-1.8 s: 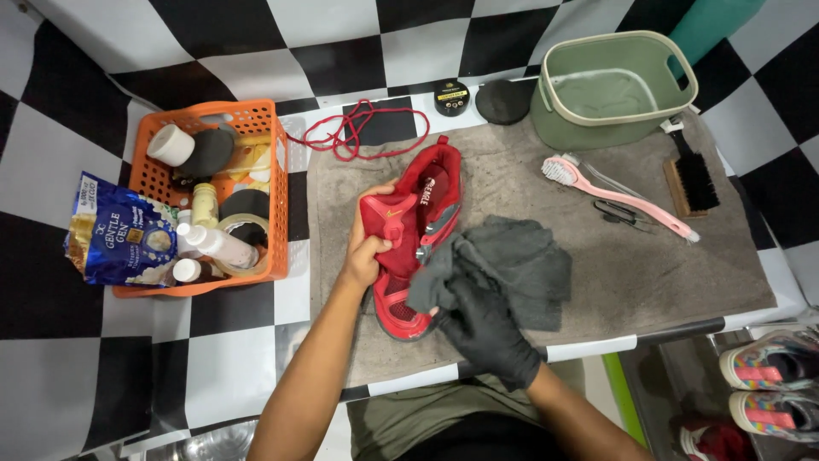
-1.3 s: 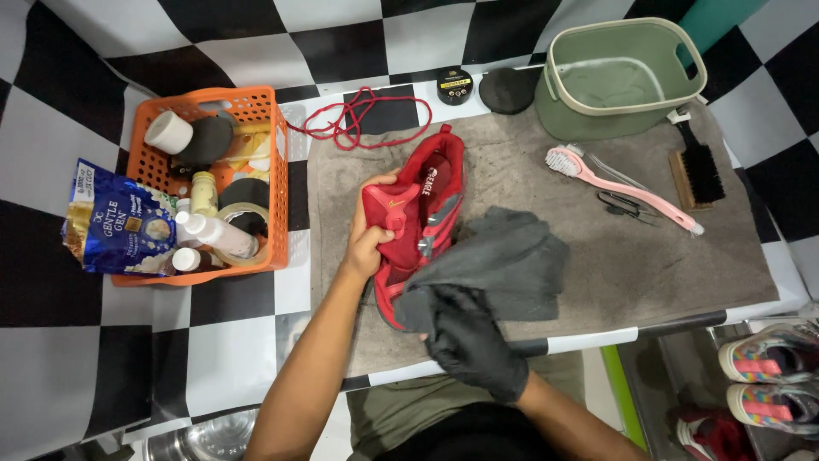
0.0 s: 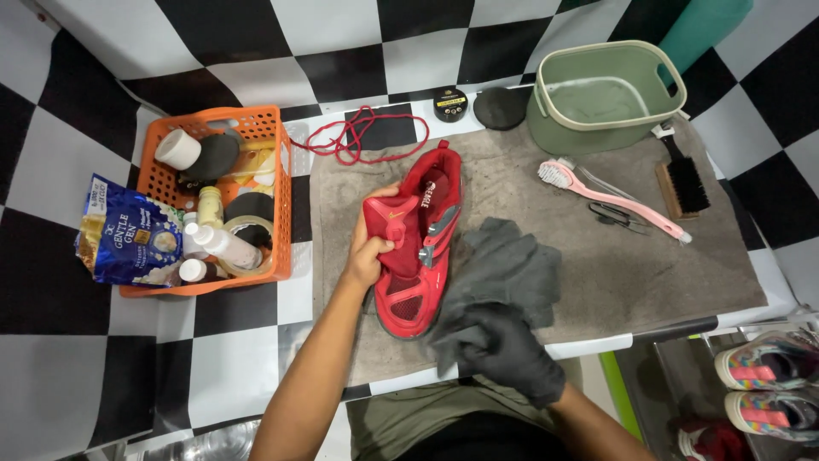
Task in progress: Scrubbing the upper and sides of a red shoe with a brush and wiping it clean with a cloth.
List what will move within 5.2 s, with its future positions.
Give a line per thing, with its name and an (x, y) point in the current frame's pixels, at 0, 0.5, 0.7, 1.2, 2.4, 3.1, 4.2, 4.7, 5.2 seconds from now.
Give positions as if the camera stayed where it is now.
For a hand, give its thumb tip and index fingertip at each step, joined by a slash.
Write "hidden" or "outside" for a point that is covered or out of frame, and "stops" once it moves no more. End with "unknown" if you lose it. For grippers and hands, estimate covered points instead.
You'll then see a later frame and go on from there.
red sneaker: (417, 241) (417, 244) (423, 246) (431, 245) (435, 249) (440, 243) stops
dark grey cloth: (502, 275) (550, 262) (566, 261) stops
clear-handled toothbrush: (601, 182) (601, 182) (601, 182) (601, 180) (615, 85) (637, 161) (480, 304) (483, 314) (484, 295)
left hand: (389, 248)/(395, 193) (384, 243)/(389, 231) (382, 272)/(392, 275) (423, 333)/(417, 312) (440, 241)/(448, 208) (427, 213)/(400, 176) (440, 344)/(410, 258) stops
right hand: (469, 347)/(444, 328) (634, 234)/(660, 241) (657, 214)/(670, 209) (626, 188)/(617, 182) (627, 93)/(630, 83) (637, 215)/(644, 197) (498, 307)/(509, 297) (500, 319)/(509, 302) (495, 306)/(506, 288)

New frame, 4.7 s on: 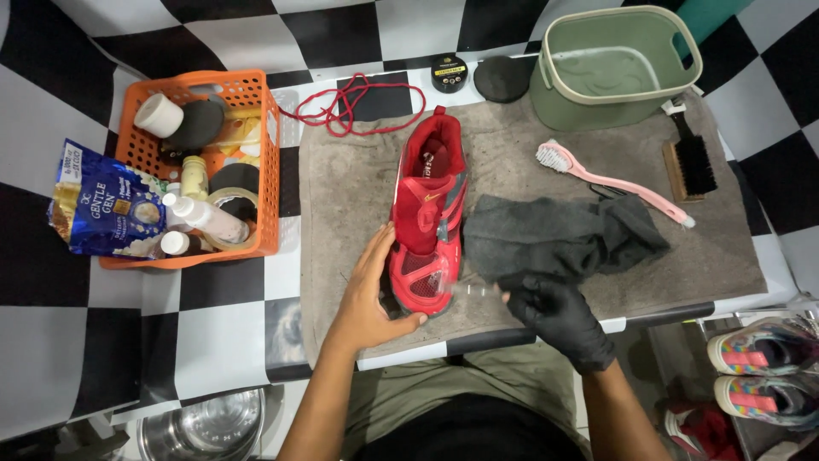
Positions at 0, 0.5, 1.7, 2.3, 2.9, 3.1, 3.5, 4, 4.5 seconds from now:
clear-handled toothbrush: (471, 289) (472, 270) (466, 280) (467, 279) (471, 283) (465, 283) (463, 283) (461, 289) (475, 251)
right hand: (488, 296)/(499, 278) (484, 282)/(496, 264) (494, 293)/(489, 282) (498, 291)/(491, 282) (498, 291)/(493, 279) (496, 291)/(491, 279) (493, 294)/(488, 281) (489, 287)/(491, 271) (497, 273)/(501, 258)

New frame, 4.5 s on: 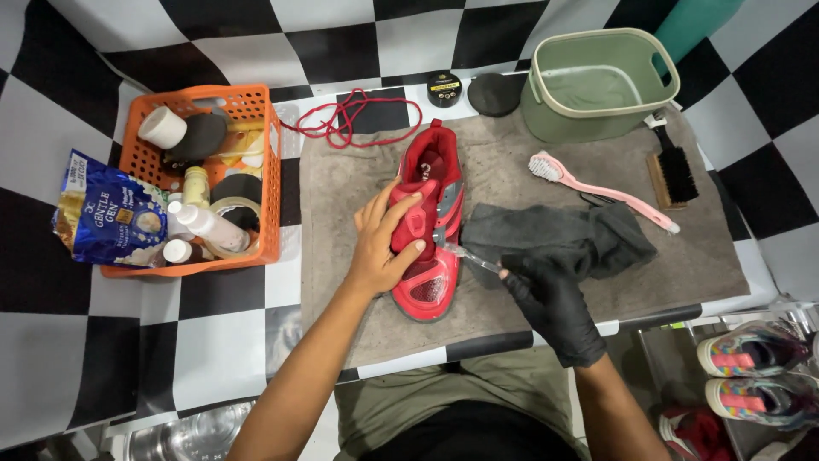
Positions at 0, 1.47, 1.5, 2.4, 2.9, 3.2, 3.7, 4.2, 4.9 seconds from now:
clear-handled toothbrush: (471, 257) (603, 117) (611, 94) (596, 110) (624, 169) (511, 263) (472, 274) (473, 258) (459, 292)
left hand: (424, 245)/(418, 196) (417, 239)/(398, 186) (416, 240)/(391, 185) (428, 263)/(418, 192) (420, 229)/(396, 170) (418, 239)/(402, 180) (411, 237)/(409, 186) (409, 235)/(413, 202) (387, 220)/(388, 205)
right hand: (493, 279)/(496, 264) (616, 131)/(609, 124) (619, 113)/(615, 103) (634, 107)/(626, 106) (656, 199)/(644, 184) (541, 283)/(545, 264) (497, 281)/(503, 272) (491, 279)/(501, 268) (480, 287)/(493, 290)

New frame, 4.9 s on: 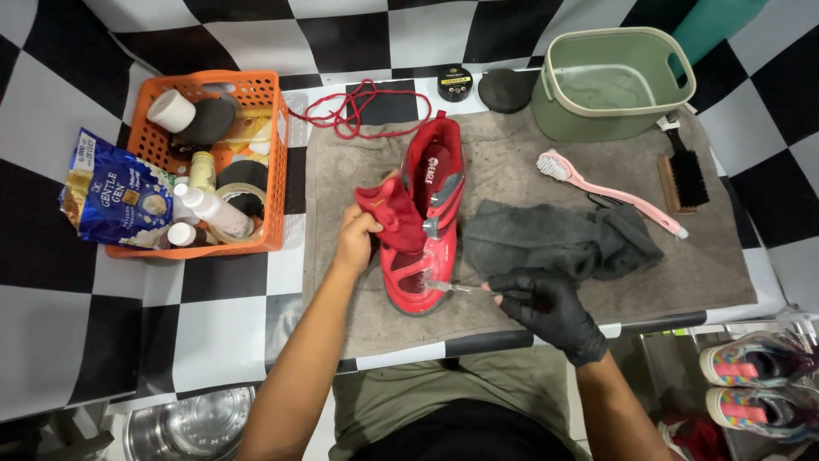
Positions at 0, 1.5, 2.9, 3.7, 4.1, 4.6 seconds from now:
red sneaker: (424, 215) (399, 210) (402, 210) (404, 212) (429, 224) (432, 224)
clear-handled toothbrush: (461, 288) (445, 262) (434, 221) (444, 263) (567, 205) (581, 243)
left hand: (392, 213)/(393, 198) (336, 215)/(339, 200) (338, 215)/(341, 200) (342, 220)/(347, 212) (419, 226)/(409, 218) (421, 220)/(411, 222)
right hand: (482, 284)/(495, 287) (462, 265)/(470, 255) (461, 253)/(457, 235) (475, 276)/(472, 266) (591, 230)/(591, 216) (604, 268)/(604, 252)

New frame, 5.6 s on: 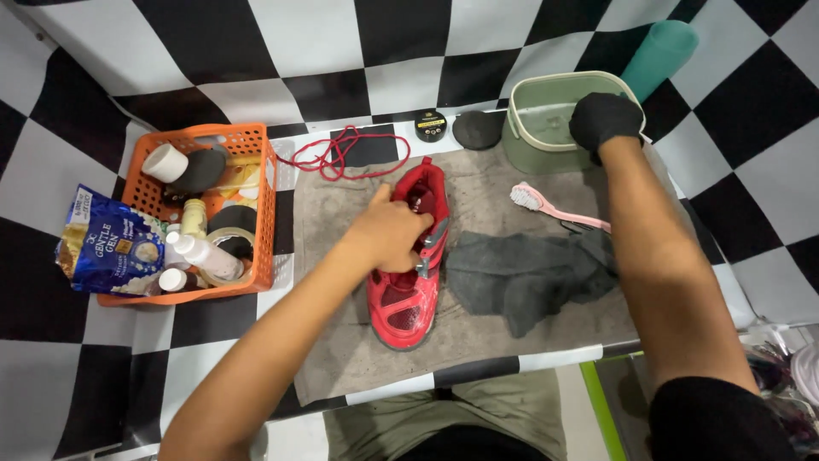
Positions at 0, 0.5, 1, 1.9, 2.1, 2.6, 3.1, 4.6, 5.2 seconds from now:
red sneaker: (412, 256) (419, 257) (395, 313) (392, 309) (392, 310) (394, 312) (394, 311) (403, 318) (396, 312)
clear-handled toothbrush: (563, 124) (572, 124) (601, 146) (463, 297) (463, 295) (473, 286) (476, 286) stops
left hand: (414, 261)/(423, 229) (385, 257)/(397, 248) (401, 290)/(378, 288) (398, 291)/(392, 283) (399, 290)/(392, 284) (402, 293)/(395, 285) (398, 291)/(392, 284) (412, 302)/(403, 295) (398, 294)/(393, 287)
right hand: (577, 117)/(583, 122) (590, 122)/(595, 130) (626, 169)/(623, 179) (495, 304)/(496, 300) (488, 297)/(494, 295) (501, 301)/(508, 291) (497, 311)/(508, 298) (497, 290)/(505, 281) (499, 297)/(505, 293)

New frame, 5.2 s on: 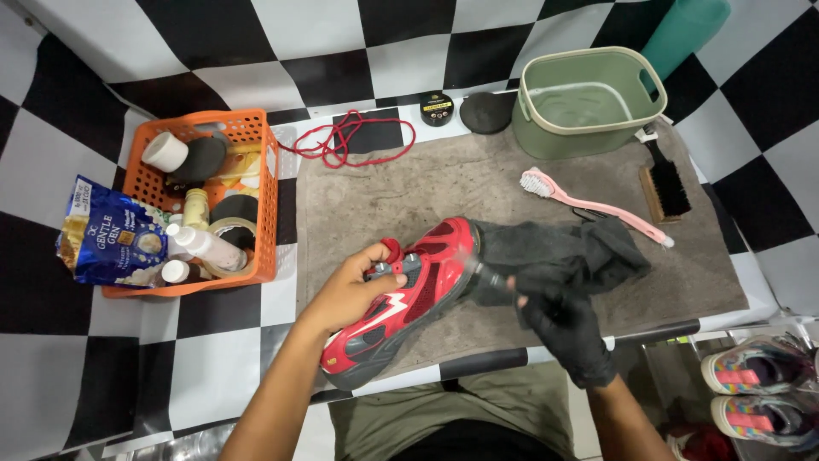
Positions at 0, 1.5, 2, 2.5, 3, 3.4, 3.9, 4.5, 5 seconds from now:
red sneaker: (401, 302) (398, 302) (407, 307) (416, 302) (415, 311) stops
clear-handled toothbrush: (486, 273) (490, 274) (499, 248) (497, 280) (494, 264) (486, 268) (476, 276) (501, 284) (486, 278)
left hand: (402, 284)/(398, 276) (398, 278)/(401, 274) (414, 291)/(409, 285) (447, 323)/(441, 302) (448, 333)/(438, 320) (467, 337)/(428, 326) (474, 341)/(432, 322) (469, 339)/(424, 339) (469, 339)/(421, 347)
right hand: (507, 287)/(514, 282) (516, 286)/(520, 288) (509, 278)/(514, 270) (523, 290)/(526, 273) (525, 297)/(518, 279) (518, 299)/(504, 281) (509, 293)/(502, 275) (537, 302)/(526, 285) (523, 301)/(511, 280)

